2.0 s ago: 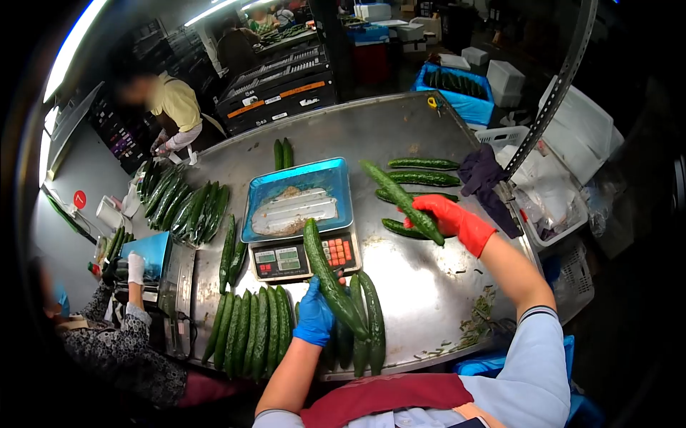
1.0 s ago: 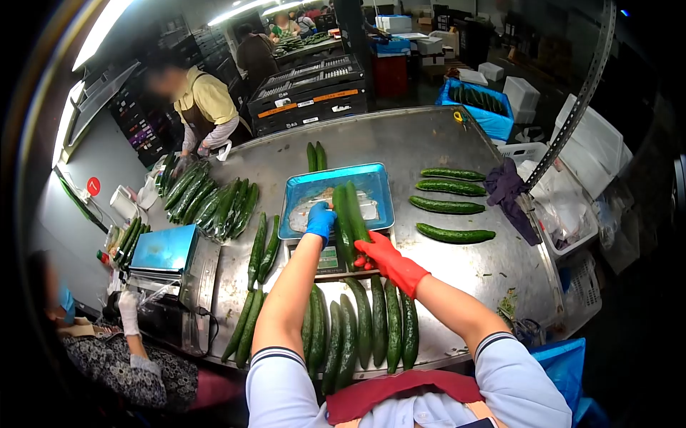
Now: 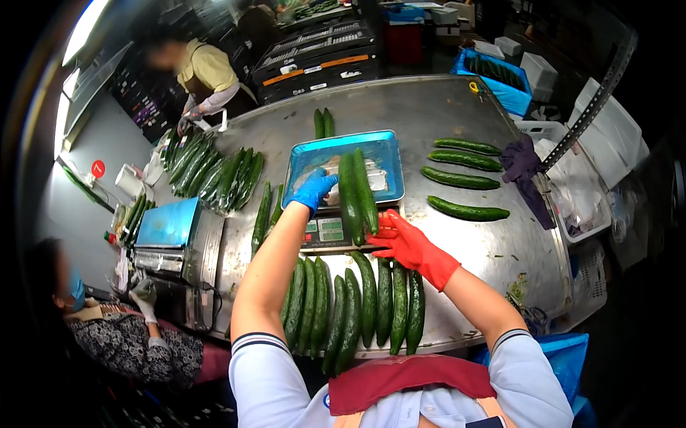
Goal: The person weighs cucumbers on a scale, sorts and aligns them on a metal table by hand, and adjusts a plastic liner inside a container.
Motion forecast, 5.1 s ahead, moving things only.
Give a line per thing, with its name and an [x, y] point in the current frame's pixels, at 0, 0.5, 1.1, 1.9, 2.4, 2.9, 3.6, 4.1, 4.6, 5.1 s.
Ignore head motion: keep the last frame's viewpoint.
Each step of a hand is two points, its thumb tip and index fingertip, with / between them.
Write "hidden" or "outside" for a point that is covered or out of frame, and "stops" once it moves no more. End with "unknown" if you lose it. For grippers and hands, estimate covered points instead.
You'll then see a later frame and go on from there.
curved green cucumber: [467, 212] [467, 212] [458, 211] [494, 283] [573, 334] [585, 331] outside hidden hidden hidden
tapered green cucumber: [460, 180] [460, 180] [460, 180] [460, 180] [460, 180] [460, 180] [460, 180] [460, 180] [458, 179] [444, 183]
left hand: [337, 177]/[329, 174] [356, 184]/[348, 176] [350, 183]/[344, 171] [466, 273]/[467, 260] [489, 297]/[491, 291] [452, 301]/[455, 292] [445, 294]/[446, 298] [430, 296]/[432, 291] [402, 302]/[404, 293] [382, 245]/[384, 221]
right hand: [392, 214]/[374, 220] [399, 222]/[392, 229] [476, 238]/[476, 221] [487, 324]/[487, 306] [536, 354]/[554, 345] [550, 351]/[561, 335] [576, 420]/[575, 423] [558, 283]/[555, 273] [482, 189]/[481, 175] [453, 218]/[457, 203]

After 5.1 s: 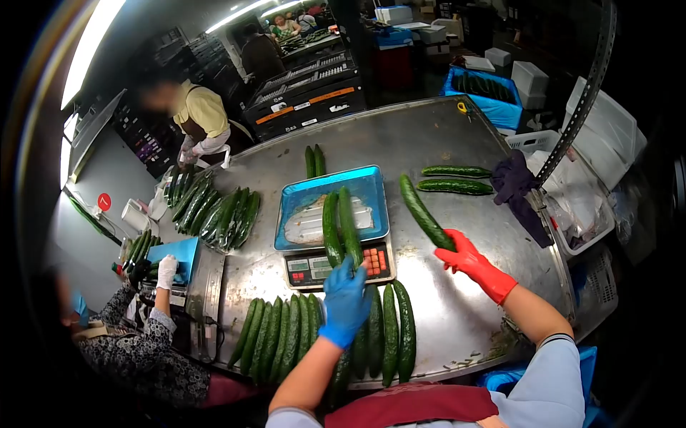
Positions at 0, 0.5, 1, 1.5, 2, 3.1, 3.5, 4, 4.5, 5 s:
thick long cucumber: [331, 230] [330, 230] [247, 214] [452, 274] [469, 305] [465, 299] [372, 256] [343, 281] [331, 235] [343, 233]
straight green cucumber: [348, 227] [348, 227] [348, 227] [348, 227] [349, 227] [250, 258] [241, 277] stops
tapered green cucumber: [424, 217] [363, 220] [356, 229] [356, 229] [369, 227] [257, 263] [251, 280] stops
slender green cucumber: [457, 171] [457, 171] [457, 171] [457, 171] [457, 171] [457, 171] [457, 171] [454, 169] [373, 209] [344, 212]
left hand: [363, 284]/[363, 261] [343, 257]/[323, 245] [271, 272]/[281, 259] [398, 296]/[396, 279] [371, 214]/[347, 195] [257, 279]/[243, 257] [383, 278]/[375, 257] [339, 284]/[349, 281] [333, 230]/[335, 227] [340, 210]/[336, 204]
right hand: [436, 252]/[441, 235] [365, 248]/[375, 227] [405, 247]/[400, 229] [438, 287]/[444, 268] [457, 314]/[461, 309] [454, 313]/[457, 307] [415, 271]/[409, 245] [469, 177]/[472, 170] [383, 212]/[384, 221] [341, 219]/[343, 223]

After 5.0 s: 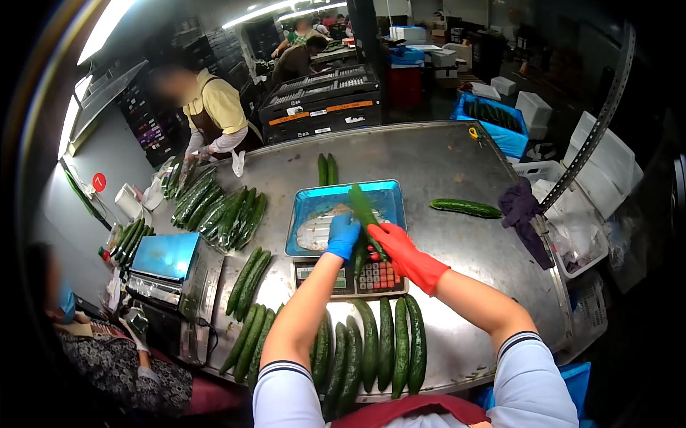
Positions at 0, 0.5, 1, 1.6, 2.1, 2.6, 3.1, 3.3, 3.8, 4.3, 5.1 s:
thick long cucumber: [359, 244] [344, 230] [351, 228] [340, 298] [297, 357] [262, 349] [263, 270] [276, 256] hidden hidden hidden
slender green cucumber: [370, 221] [374, 218] [381, 228] [362, 292] [319, 349] [281, 346] [277, 269] [279, 260] hidden hidden hidden
blue plastic liner: [570, 387] [570, 387] [570, 387] [570, 387] [570, 387] [570, 387] [570, 387] [570, 387] [570, 387] [529, 423] outside
left hand: [359, 221]/[354, 213] [346, 230]/[341, 218] [355, 230]/[353, 224] [343, 295]/[353, 280] [309, 363]/[315, 342] [273, 355]/[280, 339] [269, 270]/[268, 261] [276, 274]/[271, 260] [266, 263]/[260, 253] [479, 397]/[483, 386] [495, 410]/[494, 392]
right hand: [368, 229]/[367, 233] [371, 245]/[370, 227] [383, 245]/[389, 224] [376, 314]/[364, 306] [329, 375]/[322, 378] [271, 375]/[284, 368] [262, 289]/[266, 289] [261, 289]/[265, 289] [346, 370]/[336, 366] outside outside

